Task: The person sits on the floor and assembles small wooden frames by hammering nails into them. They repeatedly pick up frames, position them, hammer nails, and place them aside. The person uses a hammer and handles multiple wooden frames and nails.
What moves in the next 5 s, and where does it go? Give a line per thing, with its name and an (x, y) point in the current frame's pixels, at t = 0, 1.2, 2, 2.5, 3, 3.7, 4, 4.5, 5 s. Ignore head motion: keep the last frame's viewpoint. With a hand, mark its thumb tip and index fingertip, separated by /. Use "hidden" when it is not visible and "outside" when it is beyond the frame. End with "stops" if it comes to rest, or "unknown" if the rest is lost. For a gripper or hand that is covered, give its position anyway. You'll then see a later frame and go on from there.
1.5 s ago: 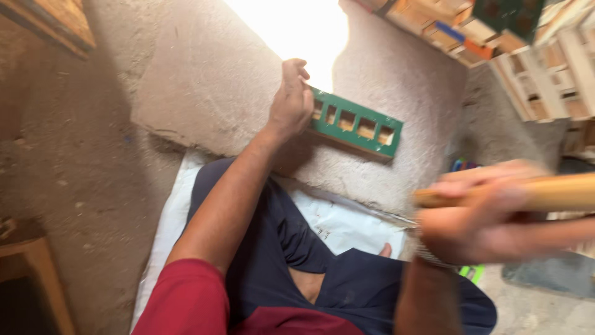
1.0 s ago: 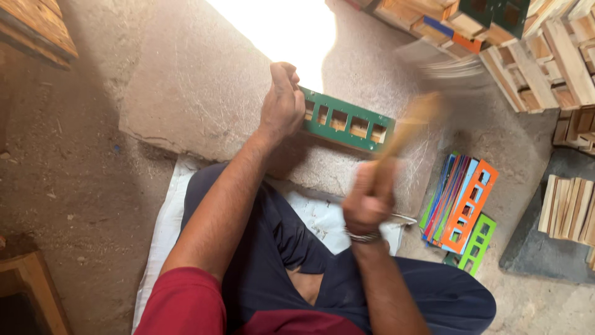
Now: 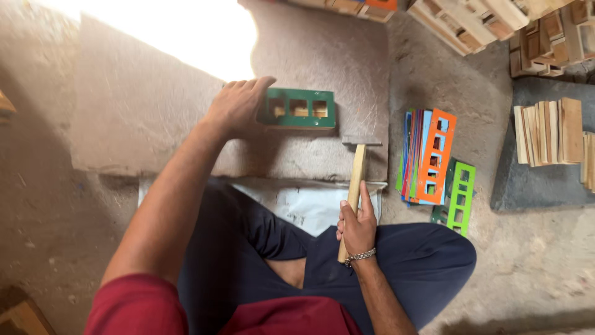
wooden-handled hammer: (355, 184) (344, 174) (338, 175) (335, 176) (338, 178) (339, 182) (340, 186) (332, 165) (322, 144)
wooden frame with dark green faceplate: (284, 109) (300, 111) (250, 121) stops
left hand: (266, 129)/(270, 78) (298, 137)/(285, 83) (282, 150)/(285, 99) (287, 211)/(290, 201) (298, 207)/(293, 204) (276, 100)/(280, 100) (283, 106)/(280, 104) (289, 106)/(290, 108) (286, 107)/(278, 88)
right hand: (342, 203)/(363, 181) (333, 188)/(351, 170) (328, 188)/(343, 170) (327, 185)/(341, 168) (330, 190)/(345, 172) (331, 194)/(345, 176) (332, 197)/(347, 178) (323, 199)/(339, 172) (318, 176)/(328, 147)

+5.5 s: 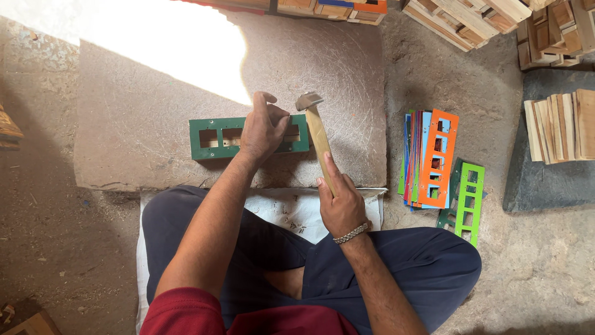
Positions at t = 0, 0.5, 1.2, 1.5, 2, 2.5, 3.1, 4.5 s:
wooden-handled hammer: (322, 146) (331, 133) (358, 122) (337, 143) (353, 187) (348, 183) (353, 186) (270, 156)
left hand: (285, 116)/(272, 100) (275, 116)/(268, 91) (276, 112)/(271, 98) (277, 111)/(271, 99) (290, 129)/(281, 115) (281, 213)/(283, 210) (277, 178)/(283, 173) (221, 119)/(225, 123)
right hand: (319, 182)/(328, 152) (329, 168)/(345, 135) (337, 168)/(359, 150) (328, 177)/(344, 149) (345, 194)/(354, 176) (343, 192)/(351, 173) (345, 195)/(355, 176) (274, 192)/(281, 156)

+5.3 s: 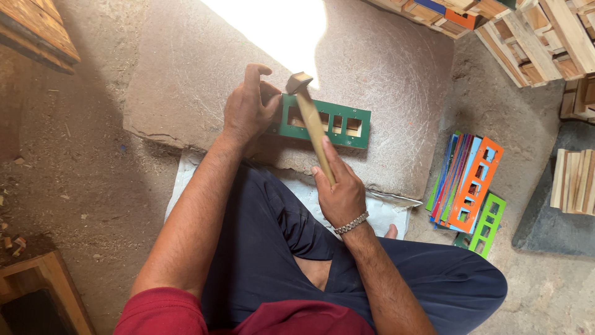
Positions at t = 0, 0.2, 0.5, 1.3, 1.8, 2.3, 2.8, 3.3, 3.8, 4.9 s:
wooden-handled hammer: (314, 128) (316, 129) (320, 136) (373, 96) (313, 128) (309, 126) (371, 180) (396, 166) (425, 157) (363, 180)
wooden frame with dark green faceplate: (311, 119) (312, 120) (311, 119) (307, 118) (308, 118) (309, 118) (312, 118) (356, 118) (365, 121) (349, 105)
left hand: (277, 96)/(267, 73) (277, 96)/(266, 71) (275, 97)/(261, 67) (257, 95)/(253, 75) (255, 96)/(252, 75) (257, 95)/(252, 74) (273, 106)/(253, 101) (345, 102)/(332, 65) (350, 100)/(340, 58) (312, 134)/(313, 76)
right hand: (315, 172)/(326, 139) (313, 169)/(327, 137) (316, 174)/(330, 140) (340, 158)/(368, 133) (314, 160)/(328, 129) (308, 164)/(317, 132) (354, 201)/(380, 177) (376, 207)/(408, 179) (394, 207)/(435, 176) (353, 193)/(364, 173)

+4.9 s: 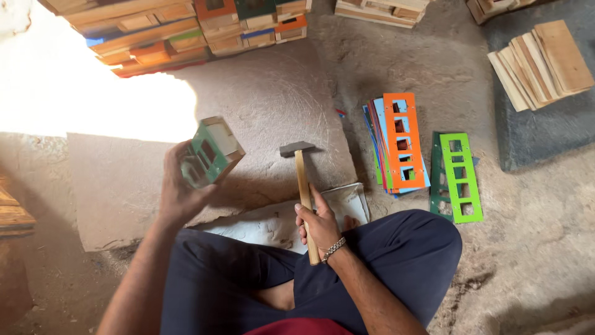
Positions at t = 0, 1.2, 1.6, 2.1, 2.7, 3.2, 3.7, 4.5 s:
wooden-handled hammer: (305, 192) (306, 193) (439, 132) (290, 169) (313, 193) (304, 195) (304, 194) (321, 174)
wooden frame with dark green faceplate: (210, 154) (213, 168) (217, 163) (218, 160) (232, 166) (228, 169) (238, 166) (261, 36)
left hand: (223, 183)/(193, 142) (235, 169)/(213, 162) (239, 163)/(218, 153) (241, 159)/(219, 149) (233, 232)/(230, 170) (217, 214)/(222, 179) (253, 212)/(247, 173) (268, 62)/(277, 42)
right hand: (297, 208)/(308, 184) (301, 218)/(311, 186) (344, 203)/(377, 168) (291, 208)/(298, 174) (302, 207)/(318, 183) (292, 206)/(309, 183) (294, 206)/(311, 182) (293, 168)/(301, 139)

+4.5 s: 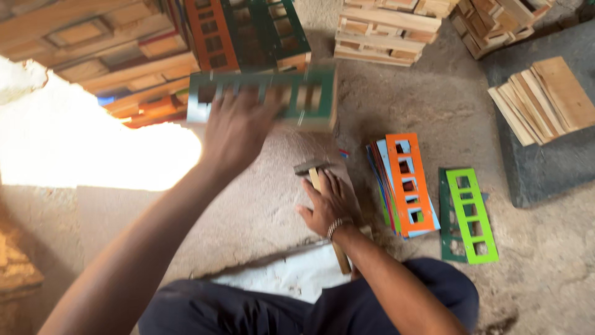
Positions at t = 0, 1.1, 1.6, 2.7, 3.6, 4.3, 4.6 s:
wooden-handled hammer: (327, 214) (315, 202) (328, 221) (329, 247) (312, 222) (219, 293) (244, 256)
wooden frame with dark green faceplate: (263, 99) outside hidden hidden hidden hidden hidden
plain wooden frame: (395, 5) hidden (338, 128) (230, 240) (204, 241) (220, 226) (214, 234)
left hand: (271, 118)/(278, 99) outside (289, 169)/(290, 159) (212, 243)/(217, 228) (208, 240)/(215, 221) (210, 246)/(199, 232) (202, 246)/(193, 232)
right hand: (299, 209)/(305, 179) (299, 223)/(304, 191) (296, 212)/(303, 180) (320, 274)/(319, 257) (307, 278)/(324, 239) outside/(217, 301) (254, 312)/(260, 273)

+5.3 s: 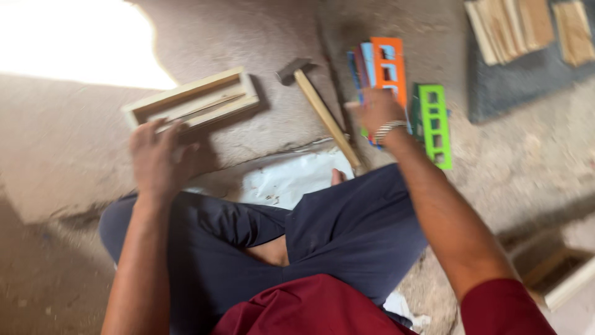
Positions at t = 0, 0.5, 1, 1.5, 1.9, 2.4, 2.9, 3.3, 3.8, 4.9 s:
plain wooden frame: (191, 102) (186, 106) (187, 108) (189, 112) (186, 112) (192, 111) stops
orange faceplate with cutouts: (390, 76) (391, 82) (198, 100) (184, 105) (182, 106) (188, 105) stops
left hand: (191, 150)/(177, 125) (175, 137)/(179, 122) (112, 122)/(122, 118) (135, 130)/(128, 116) (169, 138)/(105, 102) (154, 147)/(122, 96) (153, 125)/(143, 138) (139, 127)/(105, 121) (252, 204)/(249, 205) (264, 187)/(256, 189)
right hand: (348, 107)/(361, 95) (375, 115)/(405, 81) (238, 121)/(208, 67) (243, 122)/(219, 65) (249, 121)/(214, 67) (249, 120)/(214, 60) (242, 126)/(259, 64) (258, 130)/(277, 75) (293, 207)/(290, 204) (264, 192)/(261, 189)

